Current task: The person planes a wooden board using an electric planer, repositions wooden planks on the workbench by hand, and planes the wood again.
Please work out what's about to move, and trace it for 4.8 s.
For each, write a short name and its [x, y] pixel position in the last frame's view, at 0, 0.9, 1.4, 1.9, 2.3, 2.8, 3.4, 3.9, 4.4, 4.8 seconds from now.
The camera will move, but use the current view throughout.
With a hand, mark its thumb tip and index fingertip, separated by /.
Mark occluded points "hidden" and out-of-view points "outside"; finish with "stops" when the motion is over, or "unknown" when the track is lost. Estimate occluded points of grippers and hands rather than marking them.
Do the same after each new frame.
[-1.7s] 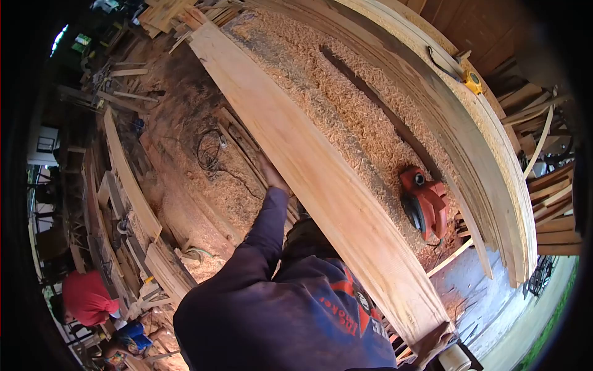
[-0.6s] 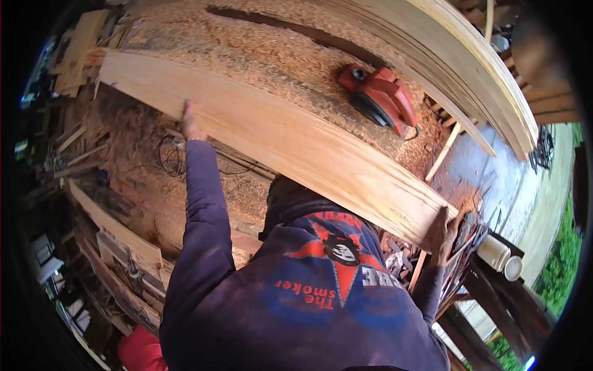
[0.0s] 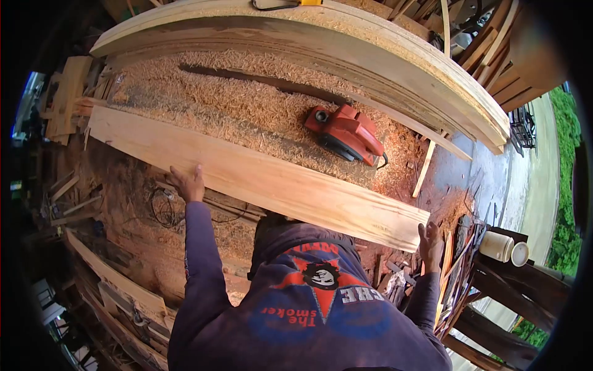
pale wooden board with reddish grain: [259, 179] [216, 163] [195, 122] stops
red electric planer: [347, 134] [347, 134] [336, 135] [334, 125] stops
yellow tape measure: [310, 3] [310, 3] [310, 3] [320, 1] [266, 83] [235, 125] [230, 124] stops
pale plank with dark streaks: [310, 20] [310, 20] [310, 20] [310, 20] [310, 20] [310, 20] [310, 20] [310, 20] [242, 19] [244, 19]
pale plank with grey stains: hidden outside outside outside outside outside outside outside [267, 13] outside
left hand: [199, 164]/[175, 166] [225, 156]/[208, 148] [200, 79]/[194, 71] [320, 7]/outside [271, 81]/[274, 59] [239, 120]/[234, 102] [238, 5]/outside [237, 5]/outside [239, 2]/[233, 0] [231, 13]/[224, 4]
right hand: [422, 225]/[431, 223] [358, 148]/[368, 127] [343, 155]/[356, 140] [386, 24]/[401, 15] [375, 20]/[395, 27] [362, 21]/[379, 17] [364, 9]/[376, 13] [347, 7]/[358, 11] [343, 28]/[355, 32] [333, 1]/[344, 4]

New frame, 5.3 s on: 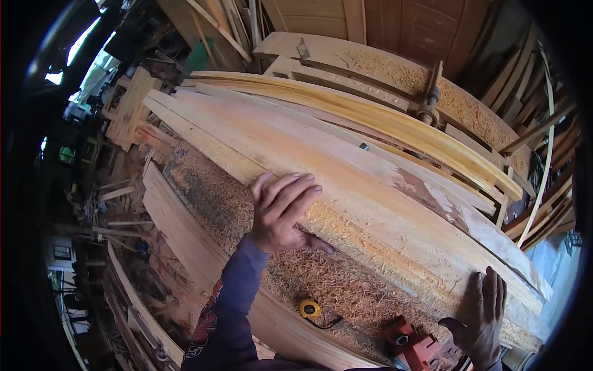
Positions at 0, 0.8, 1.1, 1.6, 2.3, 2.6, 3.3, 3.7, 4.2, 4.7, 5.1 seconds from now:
pale plank with dark streaks: [334, 211] [357, 242] stops
pinkish plank with brown patch: [361, 167] [361, 167] [361, 167] [361, 167] [361, 167] [361, 167] [361, 167] [361, 167] [361, 167] [361, 167] [377, 168]
pale plank with grey stains: [366, 151] [370, 167] [379, 169] [382, 154] [385, 147] [382, 148] [402, 152] [383, 148] [381, 133] [396, 127] [396, 127]
left hand: [333, 248]/[315, 188] [379, 159]/[355, 143] [372, 165]/[352, 139] [374, 138]/[350, 123] [391, 93]/[354, 112] [392, 111]/[367, 117] [375, 112]/[350, 118] [368, 156]/[366, 133] [374, 130]/[363, 114] [360, 140]/[350, 128] [349, 160]/[334, 150]
right hand: [442, 325]/[479, 275] [483, 246]/[485, 216] [479, 259]/[495, 218] [487, 219]/[497, 215] [487, 191]/[494, 187] [477, 183]/[481, 190] [468, 206]/[473, 193] [463, 208]/[471, 184] [463, 190]/[468, 180] [465, 192]/[466, 185] [444, 223]/[453, 220]

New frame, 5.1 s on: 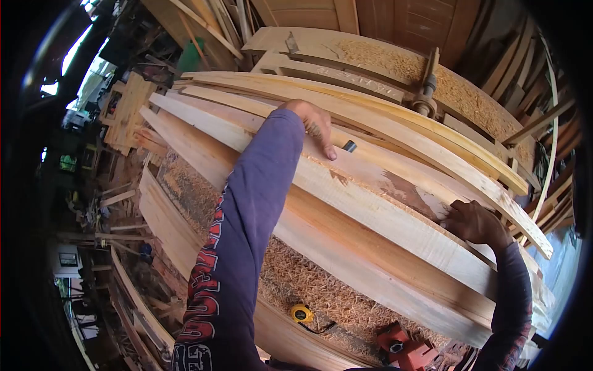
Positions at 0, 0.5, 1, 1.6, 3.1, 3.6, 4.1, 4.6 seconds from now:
pale plank with dark streaks: [334, 255] [334, 255] [334, 255] [334, 255] [334, 255] [306, 236] [341, 239] [341, 239]
orange-faced plank with whitish edge: [347, 195] [347, 195] [347, 195] [338, 188] [362, 200] stops
pinkish plank with brown patch: [361, 170] [362, 156] [381, 139] [360, 132] [360, 132] [360, 132] [370, 131] [426, 348]
pale plank with grey stains: [375, 122] [375, 122] [375, 122] [375, 122] [402, 121] [346, 113] [373, 118] [450, 313]
left hand: [332, 160]/[318, 150] [359, 78]/[339, 88] [331, 124]/[326, 102] [306, 201]/[308, 144] [371, 115]/[355, 101] [285, 242]/[276, 191] [349, 128]/[341, 100] [248, 180]/[237, 166]
right hand: [440, 230]/[451, 224] [448, 211]/[464, 195] [467, 190]/[472, 173] [453, 286]/[487, 248] [479, 157]/[487, 145] [436, 333]/[468, 304] [495, 205]/[506, 178] [498, 289]/[515, 270]

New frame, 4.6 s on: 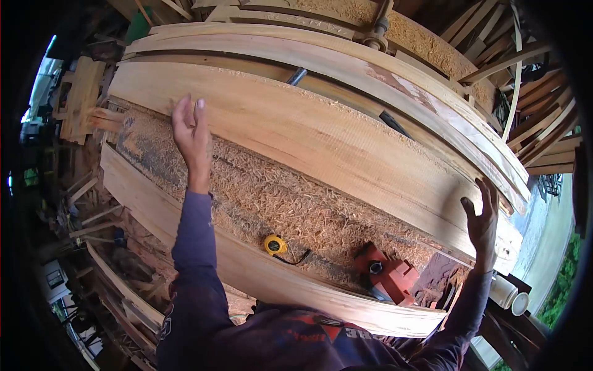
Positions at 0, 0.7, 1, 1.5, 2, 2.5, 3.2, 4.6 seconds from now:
red electric planer: [387, 275] [387, 275] [387, 275] [387, 275] [387, 275] [387, 275] [387, 275] [409, 277]
pale plank with dark streaks: [310, 139] [319, 126] [360, 157] [358, 217] [295, 281] [261, 322] [293, 336] [323, 300]
left hand: [206, 103]/[195, 96] [216, 203]/[224, 206] [259, 230]/[266, 232] [208, 147]/[225, 138] [216, 241]/[218, 225] [195, 297]/[211, 276] [225, 319]/[232, 309] [274, 280]/[251, 269]
right hand: [467, 197]/[481, 180] [508, 249]/[511, 256] [503, 258]/[505, 263] [471, 316]/[474, 308] [467, 321]/[470, 311] [441, 334]/[449, 323] [445, 355]/[450, 347] [424, 299]/[421, 290]

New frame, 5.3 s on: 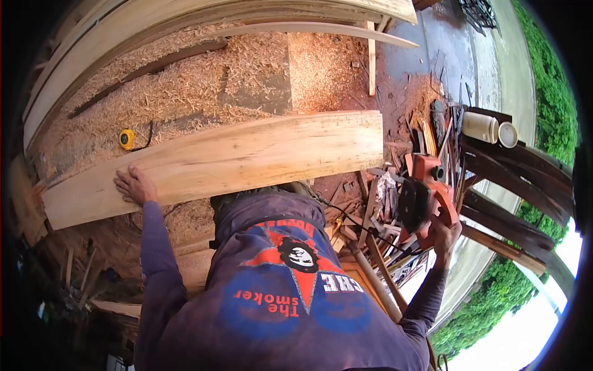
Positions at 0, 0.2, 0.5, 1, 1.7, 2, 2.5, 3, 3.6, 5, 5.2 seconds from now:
red electric planer: [428, 197] [391, 181] [356, 167] [248, 166] [120, 191] [109, 194] [274, 168] [240, 165] [107, 189] [189, 166] [155, 171]
pale plank with dark streaks: [222, 160] [220, 158] [195, 167] [162, 191] stops
left hand: [132, 165]/[116, 170] [131, 169]/[116, 174] [148, 195]/[133, 194] [240, 197]/[233, 190] [274, 200]/[255, 175] [251, 208]/[254, 205] [249, 262]/[242, 264] [238, 250]/[230, 249] [164, 253]/[163, 253] [160, 240]/[155, 240] [143, 240]/[140, 241]
right hand: [433, 214]/[438, 200] [404, 207]/[406, 199] [371, 198]/[370, 189] [256, 199]/[250, 189] [108, 213]/[107, 206] [95, 216]/[94, 213] [288, 198]/[280, 192] [250, 196]/[240, 195] [99, 215]/[97, 203] [183, 198]/[180, 186] [150, 205]/[146, 195]

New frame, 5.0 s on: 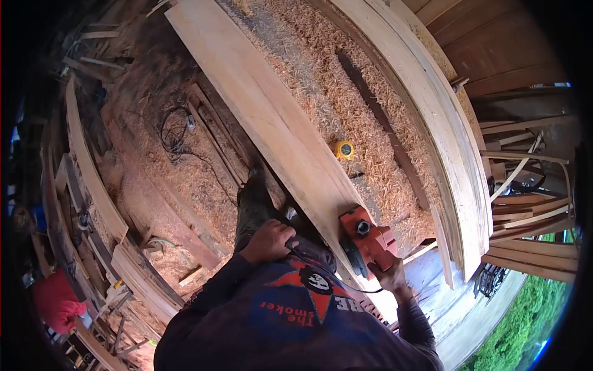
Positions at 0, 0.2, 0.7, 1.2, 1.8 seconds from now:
red electric planer: [368, 241] [356, 213] [282, 106] [242, 53] [216, 32]
left hand: [294, 242]/[290, 236] [277, 218]/[272, 213] [223, 154]/[220, 150] [212, 139]/[209, 138] [195, 123]/[192, 124]
right hand: [370, 263]/[374, 255] [357, 240]/[361, 232] [285, 126]/[291, 116] [238, 63]/[249, 61] [213, 35]/[221, 35]

